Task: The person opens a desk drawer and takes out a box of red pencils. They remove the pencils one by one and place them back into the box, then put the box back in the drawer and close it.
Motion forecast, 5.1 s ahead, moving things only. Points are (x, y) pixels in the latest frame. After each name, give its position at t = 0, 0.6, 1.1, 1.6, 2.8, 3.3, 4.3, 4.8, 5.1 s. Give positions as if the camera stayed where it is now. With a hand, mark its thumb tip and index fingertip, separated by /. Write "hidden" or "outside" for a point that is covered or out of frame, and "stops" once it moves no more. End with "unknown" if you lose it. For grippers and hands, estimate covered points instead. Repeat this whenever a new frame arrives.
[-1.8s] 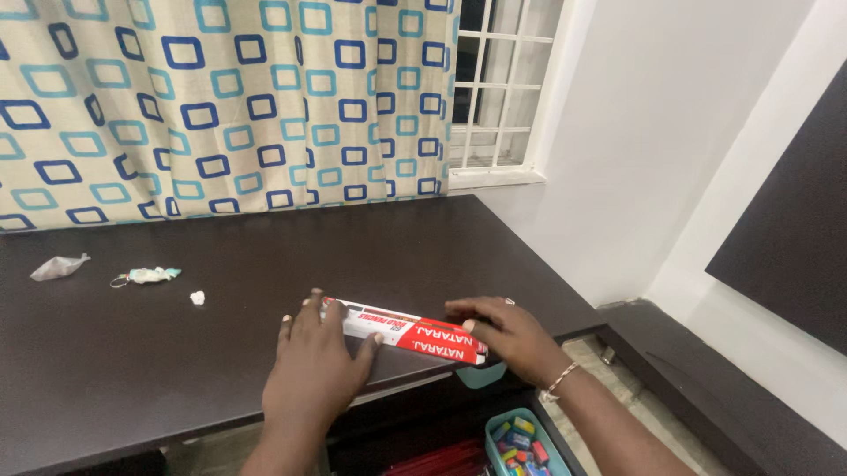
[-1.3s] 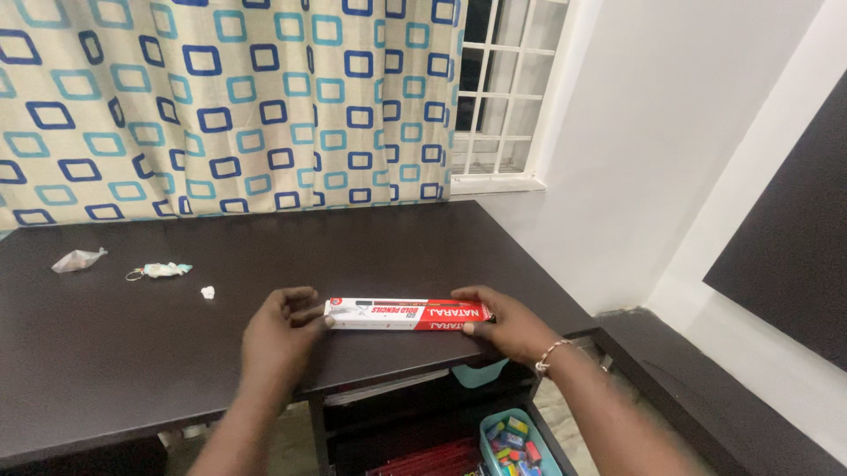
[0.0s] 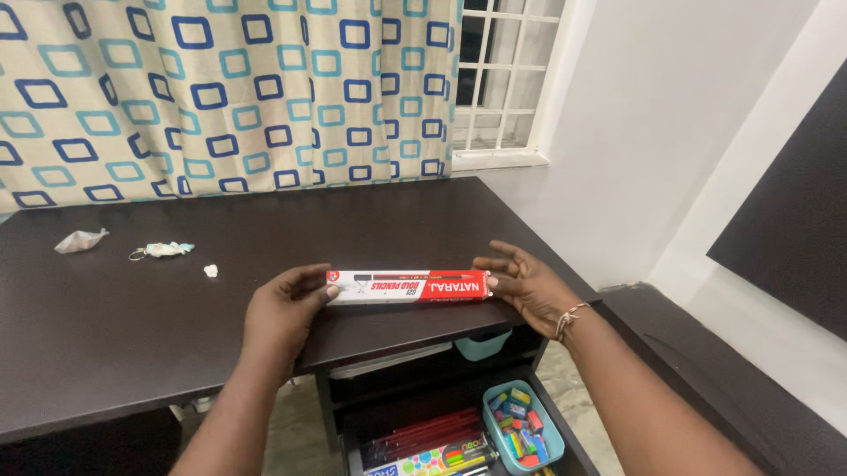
red and white Nataraj pencil box: (408, 286) (404, 289) (402, 284) (403, 285) outside outside outside outside outside
left hand: (336, 289)/(330, 268) (326, 286)/(325, 269) (330, 287)/(322, 270) (339, 293)/(333, 276) outside outside/(416, 465) outside outside outside
right hand: (489, 280)/(493, 245) (483, 285)/(475, 269) (482, 279)/(481, 269) (477, 292)/(478, 261) outside outside outside/(535, 468) outside outside

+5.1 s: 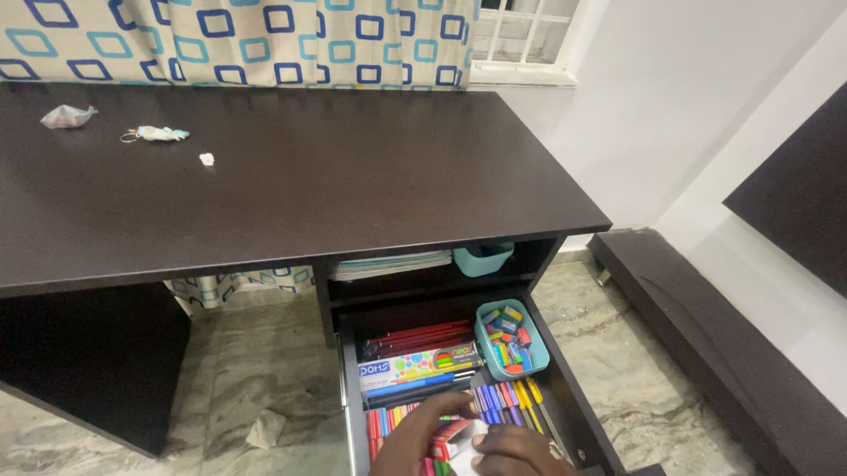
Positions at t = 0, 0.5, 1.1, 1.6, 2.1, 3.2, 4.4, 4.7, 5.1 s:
red and white Nataraj pencil box: (458, 443) (434, 435) (458, 445) (451, 446) (455, 459) (459, 445) (454, 391) (430, 370) (394, 344)
red pencil: hidden hidden hidden hidden (409, 327) (508, 399) (464, 398) (438, 342) hidden
left hand: (466, 455)/(467, 400) (430, 424)/(448, 408) (441, 432)/(479, 415) (434, 431)/(474, 405) (442, 447)/(478, 418) (451, 424)/(473, 398) (442, 378)/(459, 373) (439, 351)/(436, 346) (379, 295)/(404, 313)
right hand: outside/(482, 461) (473, 436)/(470, 425) (442, 341)/(433, 334) (436, 349)/(430, 340) (433, 330)/(430, 319) (563, 385)/(538, 372) (487, 389)/(484, 370) (433, 357)/(434, 339) (413, 305)/(407, 291)

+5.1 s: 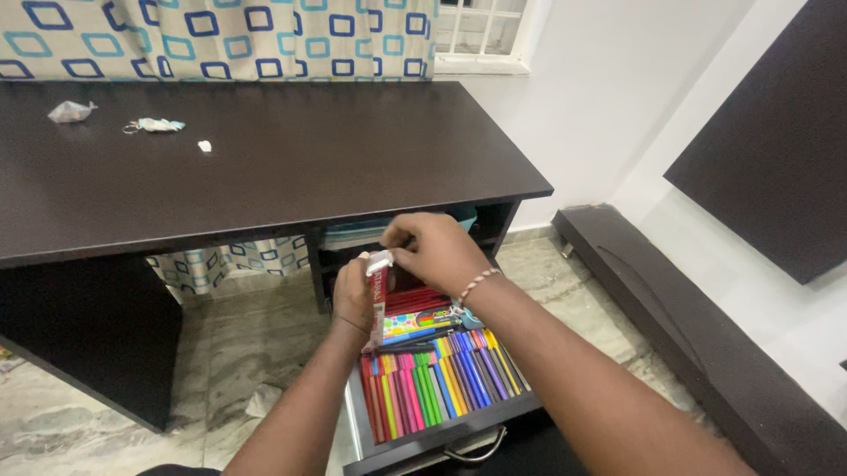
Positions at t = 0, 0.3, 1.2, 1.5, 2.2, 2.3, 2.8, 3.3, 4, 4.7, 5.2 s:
red and white Nataraj pencil box: (377, 299) (381, 303) (348, 321) (372, 310) (422, 313) (421, 314) (457, 322) (472, 322) (415, 313) stops
left hand: (363, 258)/(385, 274) (370, 255)/(399, 260) (289, 282)/(336, 275) (296, 297)/(336, 276) (349, 302)/(358, 293) (348, 295)/(360, 289) (432, 300)/(426, 276) (462, 320)/(458, 306) (347, 309)/(341, 311) stops
right hand: (391, 255)/(386, 245) (418, 265)/(416, 262) (388, 371)/(394, 359) (439, 316)/(433, 309) (493, 303)/(483, 281) (493, 309)/(486, 288) (505, 326)/(495, 322) (511, 329)/(499, 323) (487, 314)/(483, 295) (489, 316)/(479, 305) (479, 317)/(479, 305)

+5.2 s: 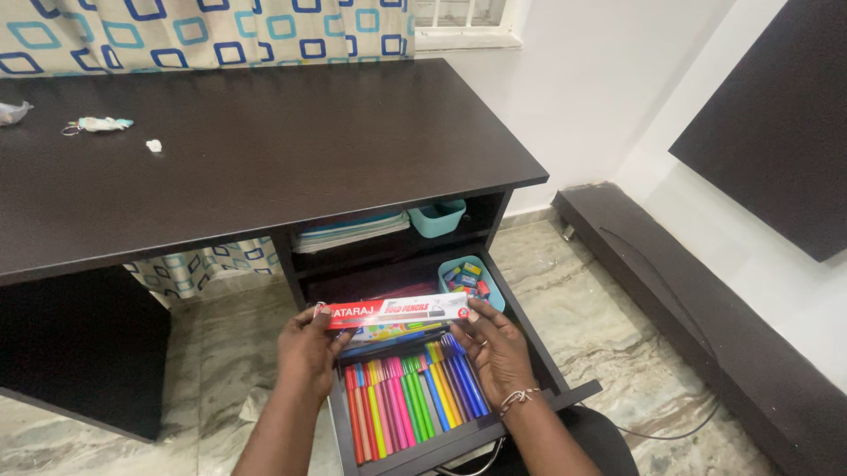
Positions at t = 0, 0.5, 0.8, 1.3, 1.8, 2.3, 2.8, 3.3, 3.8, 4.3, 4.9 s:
red and white Nataraj pencil box: (394, 311) (393, 312) (393, 313) (393, 310) (381, 310) (406, 325) (429, 322) (423, 329) (431, 340) (419, 325) (419, 332)
red pencil: hidden hidden hidden hidden hidden hidden hidden hidden (378, 294) (379, 288) (454, 250)
left hand: (324, 309)/(324, 308) (321, 310)/(315, 310) (322, 310)/(316, 309) (326, 306)/(320, 306) (343, 283)/(333, 276) (405, 309)/(394, 295) (425, 339)/(418, 320) (412, 354)/(424, 326) (416, 363)/(430, 341) (413, 338)/(415, 309) (421, 324)/(405, 303)
right hand: (470, 316)/(470, 302) (471, 315)/(469, 305) (470, 315)/(471, 308) (465, 316)/(463, 305) (433, 358)/(436, 350) (426, 371)/(420, 378) (420, 284)/(406, 278) (407, 307)/(403, 294) (407, 314)/(405, 300) (394, 293)/(394, 283) (498, 239)/(486, 228)

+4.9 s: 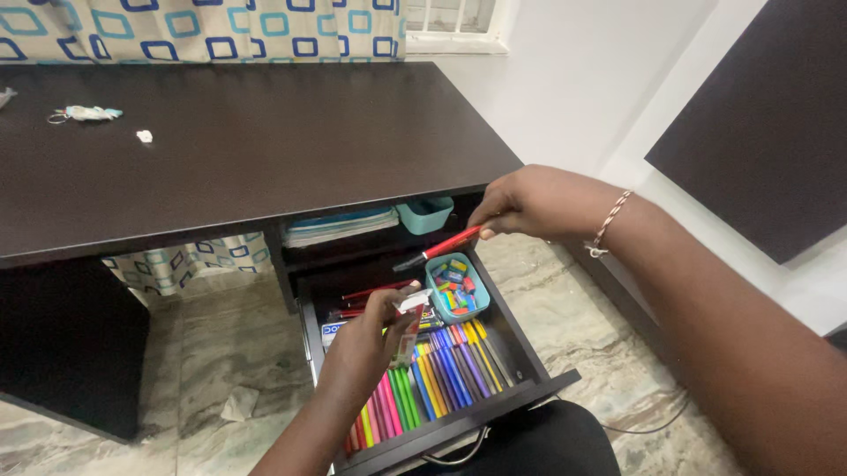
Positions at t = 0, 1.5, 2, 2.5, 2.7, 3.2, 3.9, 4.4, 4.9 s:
red pencil: (445, 246) (433, 314) hidden hidden hidden hidden hidden hidden hidden
left hand: (411, 319)/(395, 298) (436, 337)/(422, 309) (418, 325)/(400, 296) (414, 323)/(394, 297) (414, 331)/(396, 300) (412, 316)/(394, 297) (409, 317)/(397, 295) (409, 318)/(395, 299) (355, 293)/(356, 288)
right hand: (488, 236)/(476, 226) (450, 294)/(459, 290) (401, 298)/(386, 281) (384, 295)/(374, 284) (384, 313)/(378, 272) (411, 314)/(418, 295) (410, 314)/(419, 287) (401, 316)/(400, 294) (406, 313)/(399, 292)

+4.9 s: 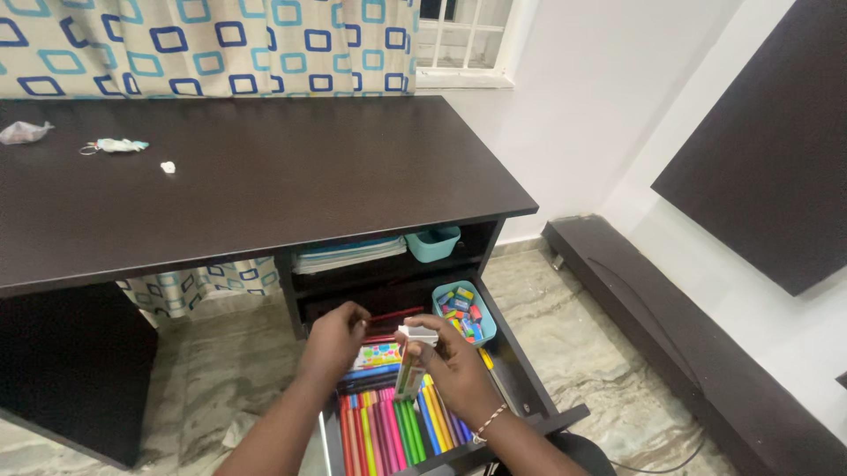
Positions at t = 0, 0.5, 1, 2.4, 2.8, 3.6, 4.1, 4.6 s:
pair of red pencils: (381, 333) (381, 333) (387, 337) (408, 237) (418, 232) (435, 281) (445, 281) (445, 285)
left hand: (362, 323)/(363, 317) (359, 340)/(360, 343) (356, 336)/(358, 338) (414, 274)/(416, 269) (428, 267)/(432, 259) (428, 312)/(432, 300) (435, 314)/(430, 302) (427, 314)/(429, 302)
right hand: (413, 345)/(407, 324) (412, 347)/(405, 325) (421, 345)/(413, 322) (424, 333)/(420, 307) (426, 337)/(425, 310) (423, 341)/(435, 300) (444, 268)/(440, 241) (442, 266)/(433, 254)

